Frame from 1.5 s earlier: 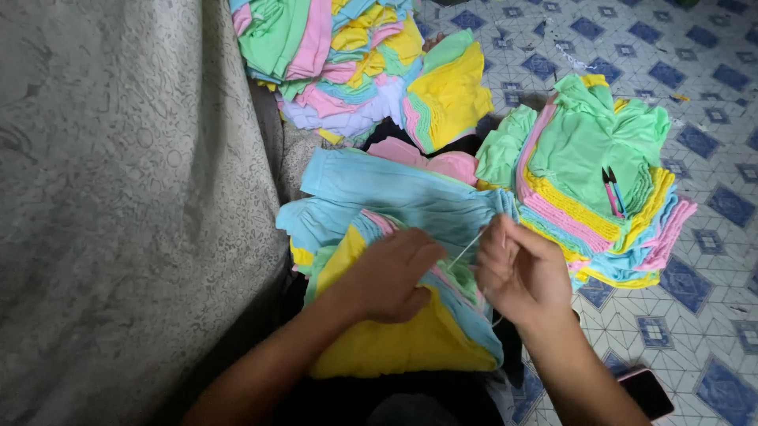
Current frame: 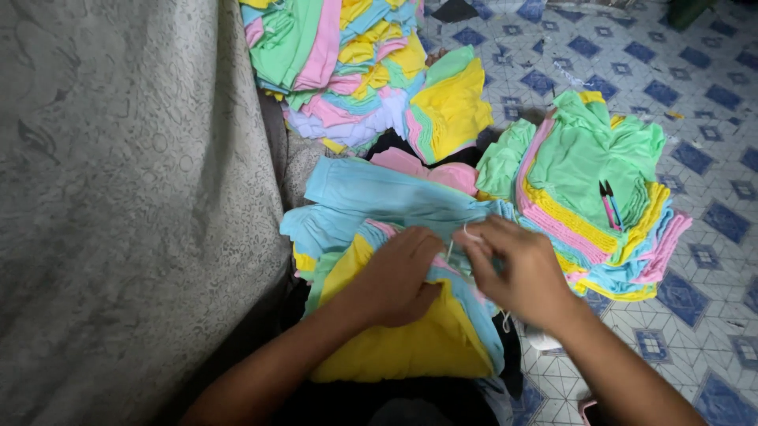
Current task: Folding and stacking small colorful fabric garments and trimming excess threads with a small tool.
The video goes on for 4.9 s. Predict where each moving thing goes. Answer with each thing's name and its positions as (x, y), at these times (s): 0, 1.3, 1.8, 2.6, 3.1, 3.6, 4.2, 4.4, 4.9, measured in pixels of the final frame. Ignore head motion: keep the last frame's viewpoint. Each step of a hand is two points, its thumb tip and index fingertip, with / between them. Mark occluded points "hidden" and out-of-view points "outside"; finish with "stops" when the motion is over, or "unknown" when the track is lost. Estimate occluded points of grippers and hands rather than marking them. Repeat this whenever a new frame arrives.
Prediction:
pink and blue thread snips: (610, 206) (610, 206) (610, 206) (610, 206) (605, 202) (552, 237) (425, 292) (426, 294) (465, 299)
white thread with needle: (451, 250) (437, 261) (475, 303) (507, 339) (504, 328) (498, 320) (512, 298) stops
left hand: (439, 280)/(443, 255) (425, 274)/(439, 255) (418, 273)/(429, 252) (400, 317)/(396, 319) (381, 328)/(385, 336) (420, 282)/(417, 286) (424, 274)/(421, 273) (424, 273)/(423, 274) (428, 249)/(424, 252)
right hand: (458, 242)/(456, 242) (444, 267)/(445, 261) outside (681, 198)/(682, 196) (602, 205)/(618, 207) (571, 227)/(548, 224) (413, 295)/(401, 292) (412, 295)/(400, 295) (444, 287)/(453, 310)

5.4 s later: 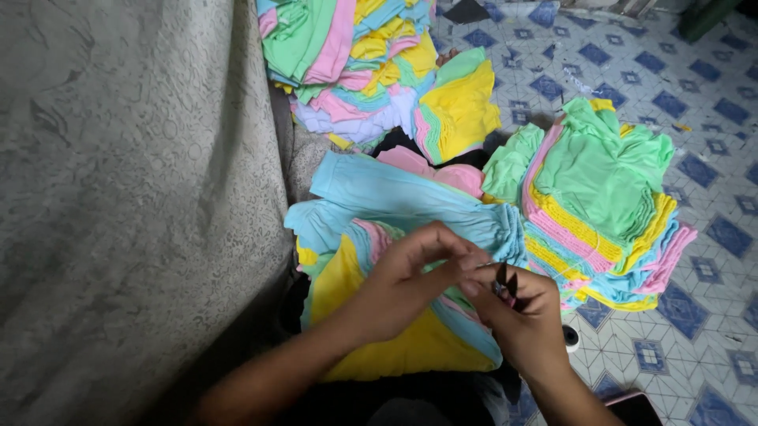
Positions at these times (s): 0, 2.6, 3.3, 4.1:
pink and blue thread snips: (507, 288) hidden (663, 311) (609, 226)
garment bundle with yellow and green outer layers: (397, 317) (455, 111) (454, 92) (454, 92)
pants bundle with blue and pink outer layers: (405, 207) (405, 207) (405, 207) (407, 234)
white thread with needle: (477, 267) (592, 382) (600, 348) (578, 330)
left hand: (472, 262)/(465, 268) (513, 58)/(515, 40) (449, 177)/(444, 167) (478, 315)/(478, 259)
right hand: (463, 286)/(462, 283) (751, 325)/outside (605, 303)/(617, 291) (592, 223)/(608, 209)

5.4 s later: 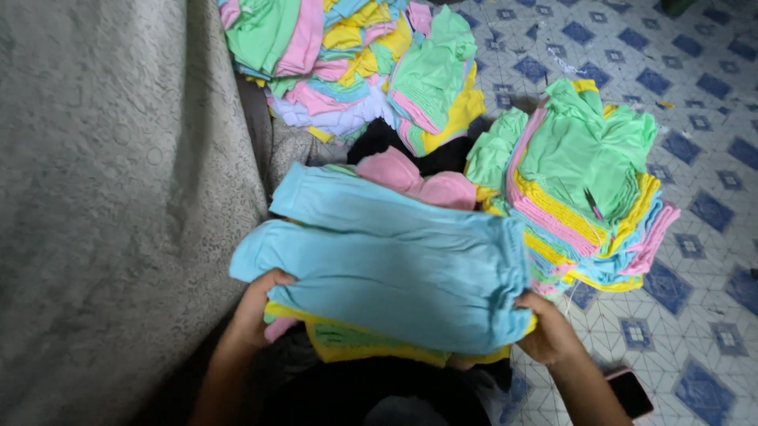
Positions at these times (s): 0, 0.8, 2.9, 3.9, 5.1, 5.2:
pants bundle with blue and pink outer layers: (388, 266) (380, 258) (457, 39) (375, 292) (373, 285) (372, 286)
left hand: (297, 273)/(291, 277) (454, 325)/(459, 284) (324, 87)/(404, 39) (362, 262)/(376, 216) (424, 278)/(451, 250) (428, 283)/(455, 253)
right hand: (513, 294)/(496, 280) (484, 311)/(461, 279) (571, 94)/(562, 71) (433, 266)/(437, 228) (446, 272)/(455, 260) (445, 278)/(454, 265)

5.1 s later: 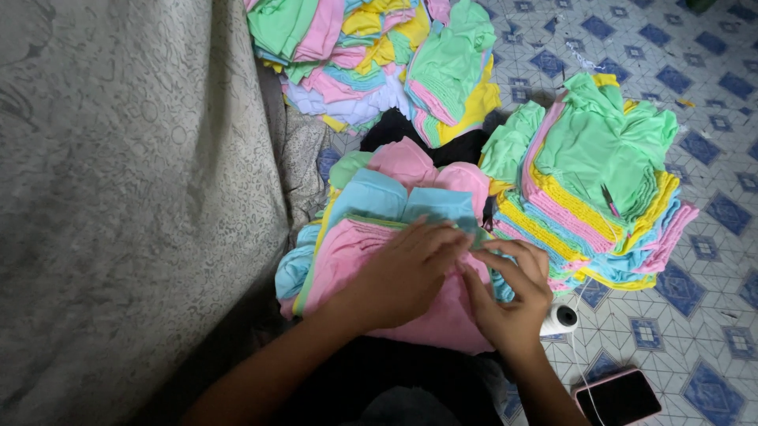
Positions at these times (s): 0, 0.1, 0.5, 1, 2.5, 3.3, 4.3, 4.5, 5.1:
left hand: (440, 269)/(469, 242) (444, 274)/(473, 245) (417, 302)/(441, 263) (417, 308)/(438, 270) (423, 281)/(448, 254) (409, 298)/(434, 256) (410, 295)/(436, 255) (411, 297)/(438, 258) (420, 288)/(445, 251)
right hand: (462, 264)/(472, 252) (461, 270)/(472, 257) (455, 260)/(459, 239) (455, 246)/(461, 239) (453, 278)/(449, 267) (459, 235)/(458, 220) (450, 277)/(435, 273) (447, 282)/(438, 273) (440, 290)/(441, 265)

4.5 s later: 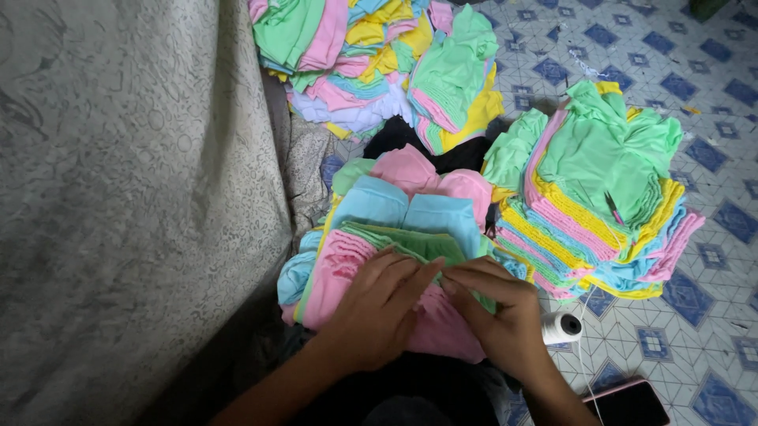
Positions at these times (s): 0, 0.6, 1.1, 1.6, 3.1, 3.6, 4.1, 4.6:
left hand: (412, 301)/(440, 262) (421, 292)/(446, 255) (407, 313)/(431, 267) (404, 306)/(428, 264) (400, 312)/(428, 266) (404, 308)/(426, 261) stops
right hand: (448, 286)/(439, 277) (441, 294)/(443, 270) (442, 244)/(435, 237) (451, 252)/(456, 244) (441, 239)/(439, 246) (443, 252)/(450, 223) (437, 281)/(451, 249) (445, 282)/(449, 250)

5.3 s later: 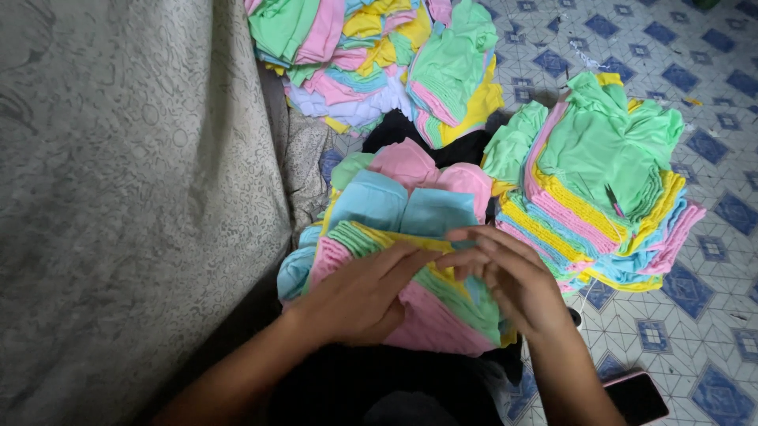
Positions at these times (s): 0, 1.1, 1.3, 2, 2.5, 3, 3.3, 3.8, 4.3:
left hand: (400, 305)/(439, 256) (396, 311)/(428, 258) (399, 310)/(432, 252) (393, 301)/(424, 253) (387, 314)/(432, 255) (379, 325)/(419, 267) (378, 326)/(414, 262) (376, 325)/(411, 261) (375, 324)/(407, 262)
right hand: (480, 245)/(451, 236) (442, 248)/(444, 233) (435, 265)/(442, 234) (433, 272)/(441, 237) (466, 265)/(445, 234) (425, 242)/(427, 258) (427, 241)/(424, 240) (428, 240)/(425, 251) (419, 250)/(415, 231)

